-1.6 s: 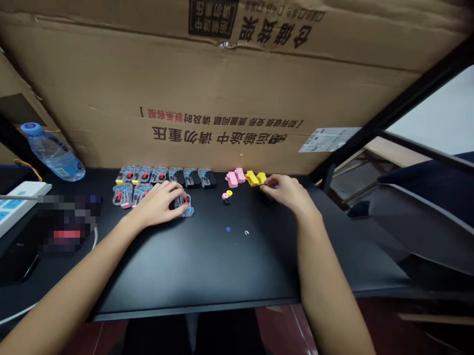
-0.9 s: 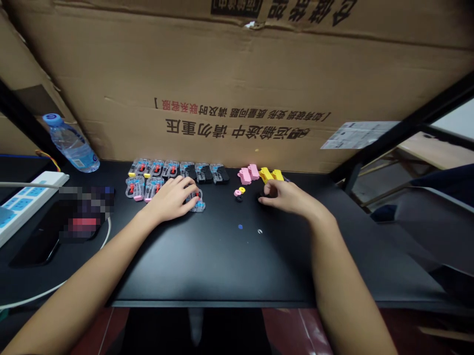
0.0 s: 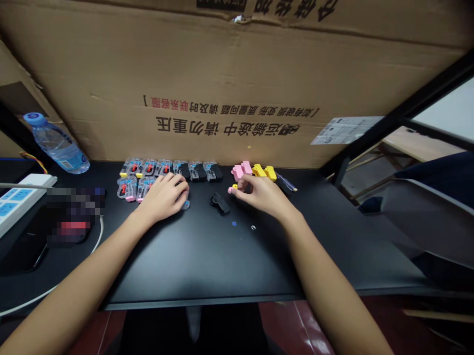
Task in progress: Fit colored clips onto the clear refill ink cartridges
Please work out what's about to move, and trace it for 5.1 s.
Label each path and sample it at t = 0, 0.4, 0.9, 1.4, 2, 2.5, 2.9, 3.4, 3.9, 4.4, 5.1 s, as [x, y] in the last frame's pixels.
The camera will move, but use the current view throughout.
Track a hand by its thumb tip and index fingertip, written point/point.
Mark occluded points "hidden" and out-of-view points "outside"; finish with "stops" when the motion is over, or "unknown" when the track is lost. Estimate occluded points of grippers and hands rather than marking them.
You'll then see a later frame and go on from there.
black plastic clip: [221, 203] [221, 203] [221, 203] [221, 203] [211, 206] [219, 205] [218, 206] [217, 203] [222, 194] [219, 195] [214, 193]
left hand: [187, 190]/[186, 193] [187, 191]/[186, 193] [187, 191]/[186, 193] [186, 191]/[187, 194] [187, 191]/[186, 193] [189, 191]/[191, 194] [203, 206]/[205, 200] [202, 206]/[202, 206] [195, 202]/[194, 200] [199, 205]/[199, 206] [210, 196]/[206, 195]
right hand: [234, 190]/[242, 192] [232, 200]/[233, 200] [227, 193]/[227, 192] [225, 190]/[224, 192] [202, 208]/[199, 206] [230, 199]/[232, 199] [217, 193]/[223, 195] [214, 206]/[208, 197] [218, 196]/[212, 185] [216, 198]/[209, 186] [211, 198]/[206, 183]

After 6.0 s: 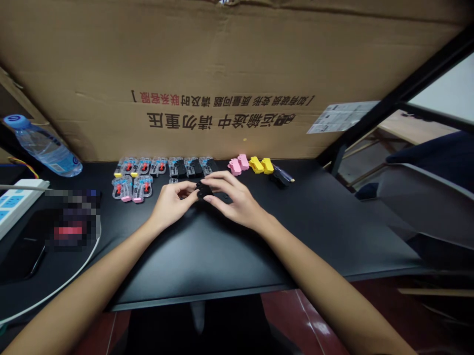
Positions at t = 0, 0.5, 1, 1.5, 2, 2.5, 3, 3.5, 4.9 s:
black plastic clip: [204, 190] [198, 188] [200, 189] [199, 201] [200, 204] [201, 200] [201, 201] [202, 201] [200, 193]
left hand: [203, 193]/[203, 192] [195, 188]/[193, 191] [197, 190]/[199, 178] [196, 193]/[204, 189] [198, 197]/[207, 191] [197, 197]/[207, 191] [197, 198]/[206, 191] [197, 198]/[206, 191] [202, 199]/[206, 189]
right hand: [210, 195]/[202, 181] [229, 192]/[234, 193] [228, 197]/[224, 200] [207, 197]/[201, 194] [204, 201]/[199, 196] [206, 201]/[201, 197] [205, 204]/[198, 200] [206, 203]/[198, 200] [213, 193]/[208, 192]

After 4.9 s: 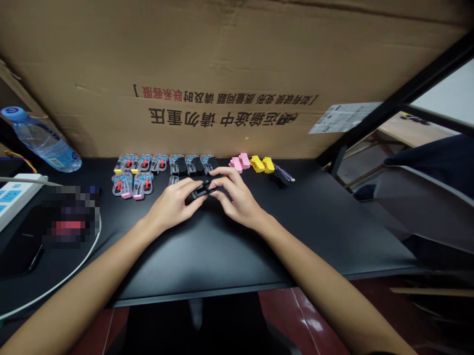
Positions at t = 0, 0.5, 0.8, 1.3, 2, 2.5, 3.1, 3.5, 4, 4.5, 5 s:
black plastic clip: [201, 190] [198, 189] [200, 185] [201, 184] [205, 185] [222, 179] [217, 179] [216, 178] [218, 171] [211, 183] [211, 184]
clear cartridge with red and blue parts: [174, 181] hidden hidden hidden hidden [177, 192] [193, 194] [194, 195] [189, 171] [192, 179] [193, 179]
left hand: [204, 196]/[207, 187] [202, 193]/[202, 183] [202, 191]/[202, 179] [201, 192]/[202, 181] [208, 199]/[204, 187] [167, 180]/[175, 179] [186, 196]/[193, 191] [194, 206]/[195, 193] [188, 168]/[188, 177] [199, 174]/[195, 178] [200, 176]/[197, 180]
right hand: [214, 191]/[210, 190] [212, 191]/[208, 190] [211, 190]/[209, 187] [216, 187]/[209, 185] [212, 190]/[213, 175] [222, 176]/[217, 162] [221, 179]/[213, 162] [220, 180]/[212, 163] [222, 175]/[216, 161] [213, 180]/[208, 175] [214, 181]/[208, 176]

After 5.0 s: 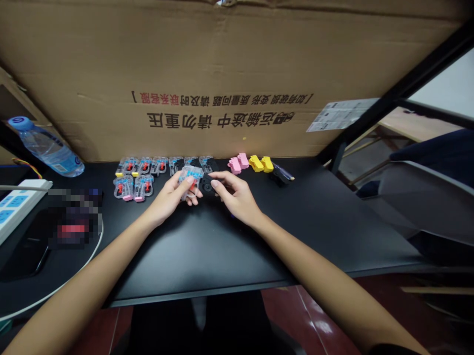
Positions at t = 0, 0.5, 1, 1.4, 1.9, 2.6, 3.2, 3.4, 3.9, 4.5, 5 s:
left hand: [198, 177]/[196, 181] [202, 181]/[199, 186] [203, 183]/[199, 183] [205, 184]/[200, 182] [205, 184]/[198, 183] [208, 188]/[202, 187] [207, 188]/[202, 184] [205, 189]/[201, 184] [204, 185]/[200, 182] stops
right hand: [211, 182]/[206, 177] [211, 182]/[206, 180] [217, 176]/[213, 176] [216, 176]/[209, 176] [219, 175]/[212, 174] [222, 171]/[216, 171] [205, 190]/[202, 172] [204, 193]/[200, 172] [206, 195]/[199, 171] stops

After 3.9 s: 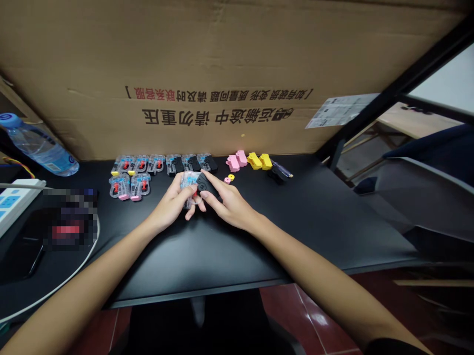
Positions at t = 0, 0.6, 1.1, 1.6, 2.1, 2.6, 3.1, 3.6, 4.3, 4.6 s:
clear cartridge with red and blue parts: [190, 185] [190, 186] [189, 187] [189, 187] [189, 186] [189, 188] [199, 175] [197, 177] [195, 176] [189, 175]
left hand: [201, 184]/[197, 180] [199, 184]/[193, 183] [198, 183]/[193, 184] [198, 183]/[192, 183] [200, 184]/[195, 181] [191, 181]/[194, 173] [195, 180]/[195, 182] [199, 179]/[192, 192] [196, 179]/[191, 189] [191, 174]/[187, 185]
right hand: [203, 194]/[196, 169] [202, 196]/[198, 169] [202, 195]/[198, 170] [203, 196]/[198, 168] [203, 197]/[199, 166] [201, 197]/[195, 170] [209, 177]/[204, 191] [212, 172]/[207, 195] [209, 176]/[207, 173] [198, 199]/[200, 174]

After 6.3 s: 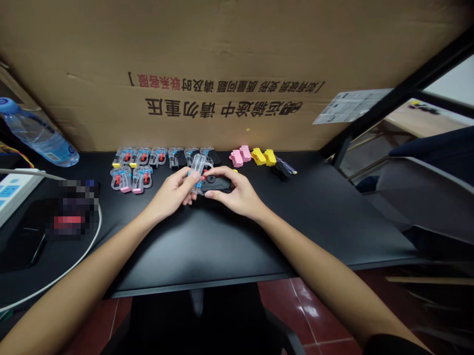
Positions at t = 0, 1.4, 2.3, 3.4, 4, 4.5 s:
black plastic clip: [216, 184] [221, 167] [208, 164] [201, 167] [202, 187] [209, 161]
clear cartridge with red and blue parts: [199, 172] [202, 164] [196, 162] [190, 159] [201, 177] [211, 153]
left hand: [203, 171]/[199, 183] [191, 162]/[198, 170] [206, 179]/[197, 190] [198, 174]/[191, 188] [190, 178]/[184, 192] [195, 178]/[185, 187]
right hand: [203, 195]/[204, 177] [215, 173]/[215, 163] [215, 167]/[218, 180] [208, 178]/[212, 186] [213, 175]/[218, 172] [219, 152]/[228, 151]

